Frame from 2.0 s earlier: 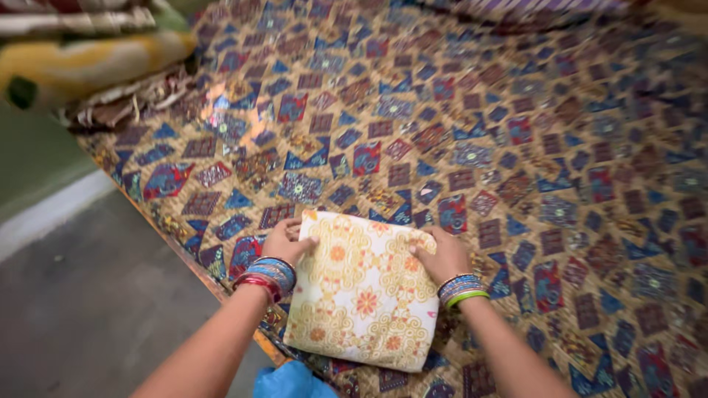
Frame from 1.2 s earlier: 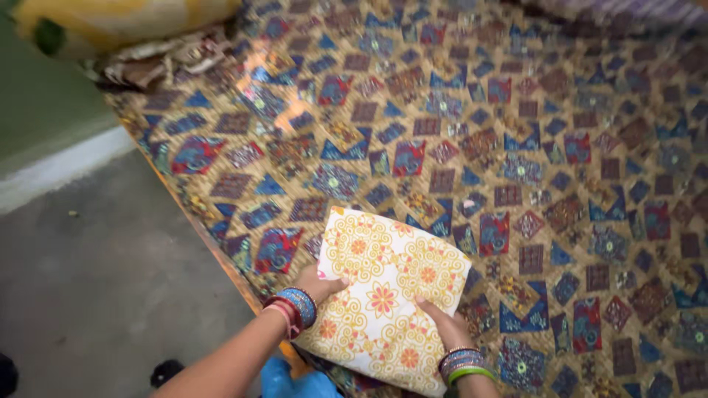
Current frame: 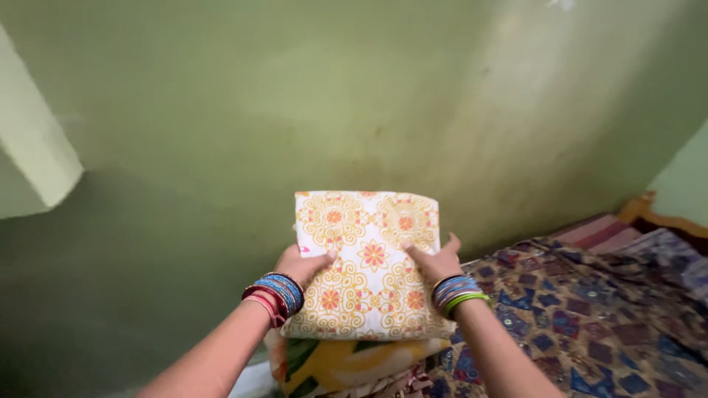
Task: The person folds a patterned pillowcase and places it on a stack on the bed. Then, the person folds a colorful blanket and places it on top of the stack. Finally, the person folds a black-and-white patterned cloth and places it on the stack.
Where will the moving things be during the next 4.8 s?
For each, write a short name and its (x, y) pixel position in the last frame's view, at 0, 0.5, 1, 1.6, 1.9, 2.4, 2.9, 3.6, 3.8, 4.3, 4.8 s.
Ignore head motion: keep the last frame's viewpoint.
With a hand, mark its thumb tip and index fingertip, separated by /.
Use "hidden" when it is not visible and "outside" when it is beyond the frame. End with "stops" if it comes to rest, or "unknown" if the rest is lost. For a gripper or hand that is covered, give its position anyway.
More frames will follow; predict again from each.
folded white and yellow patterned pillowcase: (371, 263) (352, 281) (370, 271) stops
left hand: (334, 257)/(332, 247) (324, 306)/(308, 291) (304, 386)/(287, 344) outside outside unknown
right hand: (407, 247)/(450, 236) (345, 301)/(358, 270) (339, 385)/(365, 333) outside outside unknown

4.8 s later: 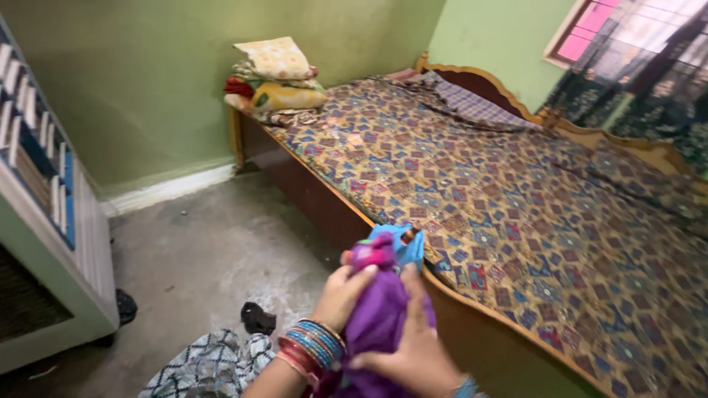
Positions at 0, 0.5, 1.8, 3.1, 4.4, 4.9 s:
purple multicolored blanket: (376, 315) (399, 348) (384, 374) (397, 374) (414, 326) (427, 322)
left hand: (373, 269)/(377, 266) (380, 330)/(372, 310) (405, 296)/(406, 288) (329, 340)/(333, 334) (403, 269)/(406, 255) (310, 289)/(312, 280)
right hand: (358, 355)/(416, 265) (464, 286)/(483, 280) (402, 314)/(403, 292) (500, 295)/(498, 281) (454, 282)/(457, 264) (510, 259)/(506, 249)

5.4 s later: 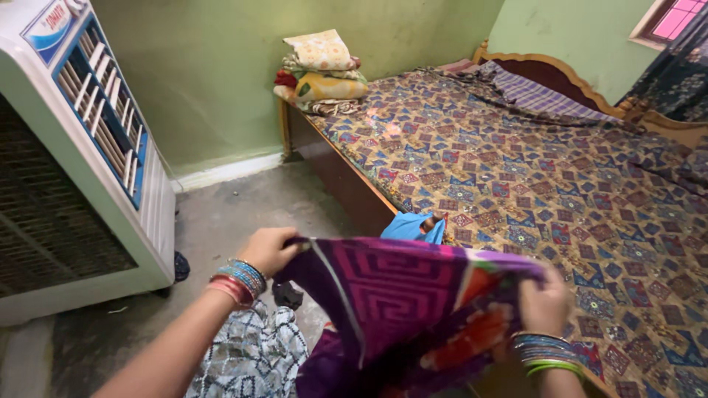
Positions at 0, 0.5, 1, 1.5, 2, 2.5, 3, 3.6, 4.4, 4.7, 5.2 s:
purple multicolored blanket: (409, 315) (361, 340) (385, 349) (432, 358) (421, 357) (420, 363) (453, 358) (420, 340) (404, 355) (433, 340) (386, 366)
left hand: (311, 245)/(306, 238) (390, 291)/(386, 267) (419, 287)/(411, 274) (384, 307)/(381, 300) (382, 309)/(390, 294) (406, 302)/(406, 295) (377, 323)/(384, 309) (464, 287)/(471, 263) (450, 298)/(443, 273) (342, 298)/(336, 294) (416, 322)/(414, 305)
right hand: (524, 273)/(524, 256) (383, 285)/(383, 273) (426, 280)/(422, 269) (533, 291)/(540, 283) (488, 300)/(489, 285) (480, 340)/(477, 292) (548, 305)/(551, 291) (475, 303)/(473, 276) (457, 310)/(451, 281) (547, 299)/(545, 285) (419, 331)/(412, 301)

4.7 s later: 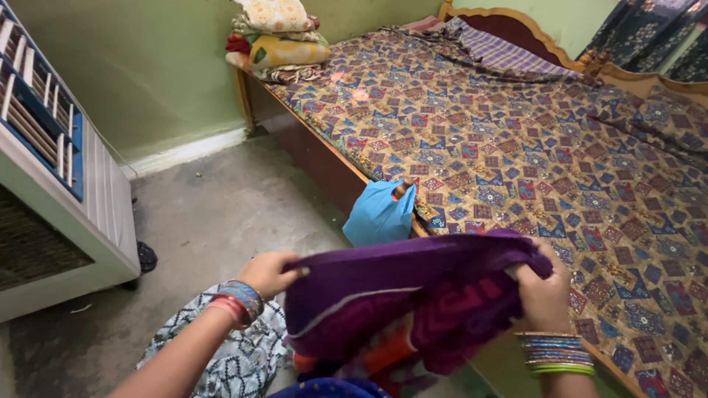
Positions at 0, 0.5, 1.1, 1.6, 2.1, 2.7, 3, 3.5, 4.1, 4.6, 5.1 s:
purple multicolored blanket: (404, 304) (356, 334) (328, 308) (305, 317) (329, 312) (323, 318) (325, 319) (306, 288) (285, 256) (283, 253) (292, 255)
left hand: (312, 271)/(307, 268) (384, 289)/(382, 272) (289, 295)/(279, 267) (314, 293)/(316, 270) (316, 306)/(335, 281) (339, 260)/(337, 260) (343, 258)/(340, 246) (325, 219)/(317, 210) (313, 182)/(307, 174) (248, 159)/(246, 157) (287, 171)/(286, 166)
right hand: (512, 256)/(510, 242) (389, 297)/(381, 268) (355, 236)/(359, 197) (303, 288)/(308, 269) (392, 261)/(395, 259) (354, 264)/(348, 259) (347, 270)/(349, 258) (327, 293)/(339, 272) (286, 273)/(307, 266) (352, 257)/(359, 257) (349, 251)/(367, 247)

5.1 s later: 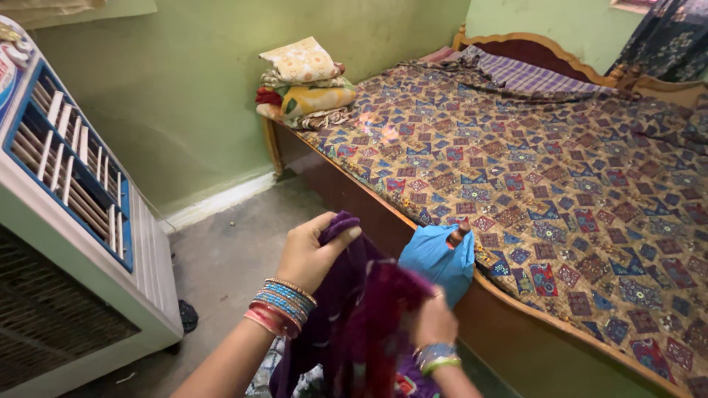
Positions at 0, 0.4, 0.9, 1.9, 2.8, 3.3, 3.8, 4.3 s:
purple multicolored blanket: (356, 315) (349, 314) (341, 320) (335, 332) (369, 350) (367, 372) (367, 338) (359, 314)
left hand: (357, 233)/(352, 226) (368, 231)/(361, 223) (346, 228)/(340, 221) (318, 220)/(310, 211) (299, 257)/(282, 252) (389, 302)/(385, 289) (299, 309)/(282, 274) (243, 270)/(242, 265)
right hand: (408, 301)/(427, 294) (341, 335)/(360, 325) (359, 323)/(367, 313) (380, 356)/(385, 357) (428, 318)/(424, 316) (383, 341)/(389, 315) (447, 255)/(433, 247) (453, 253)/(434, 241)

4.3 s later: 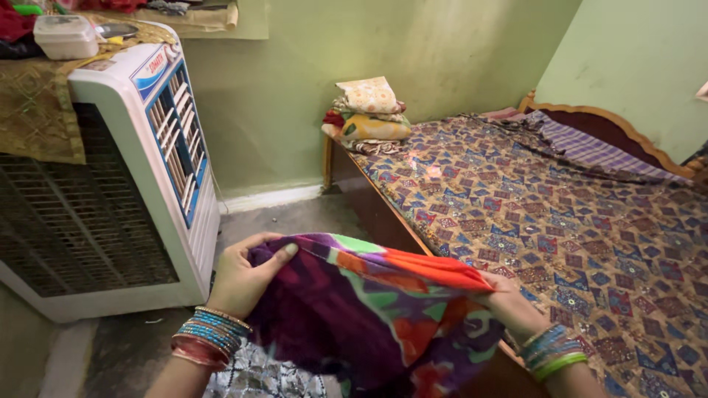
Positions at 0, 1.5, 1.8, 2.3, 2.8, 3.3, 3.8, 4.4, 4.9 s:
purple multicolored blanket: (371, 315) (298, 354) (296, 347) (282, 363) (305, 343) (326, 365) (341, 363) (321, 349) (299, 352)
left hand: (292, 250)/(291, 248) (302, 277)/(293, 271) (299, 271)/(290, 267) (233, 267)/(224, 265) (203, 273)/(198, 272) (318, 334)/(311, 290) (328, 306)/(323, 304) (318, 282)/(309, 284) (288, 269)/(281, 274)
right hand: (465, 289)/(450, 275) (325, 352)/(321, 331) (304, 339)/(315, 324) (339, 381)/(349, 377) (414, 306)/(417, 288) (353, 317)/(350, 307) (386, 353)/(380, 336) (350, 345)/(349, 323) (329, 397)/(329, 384)

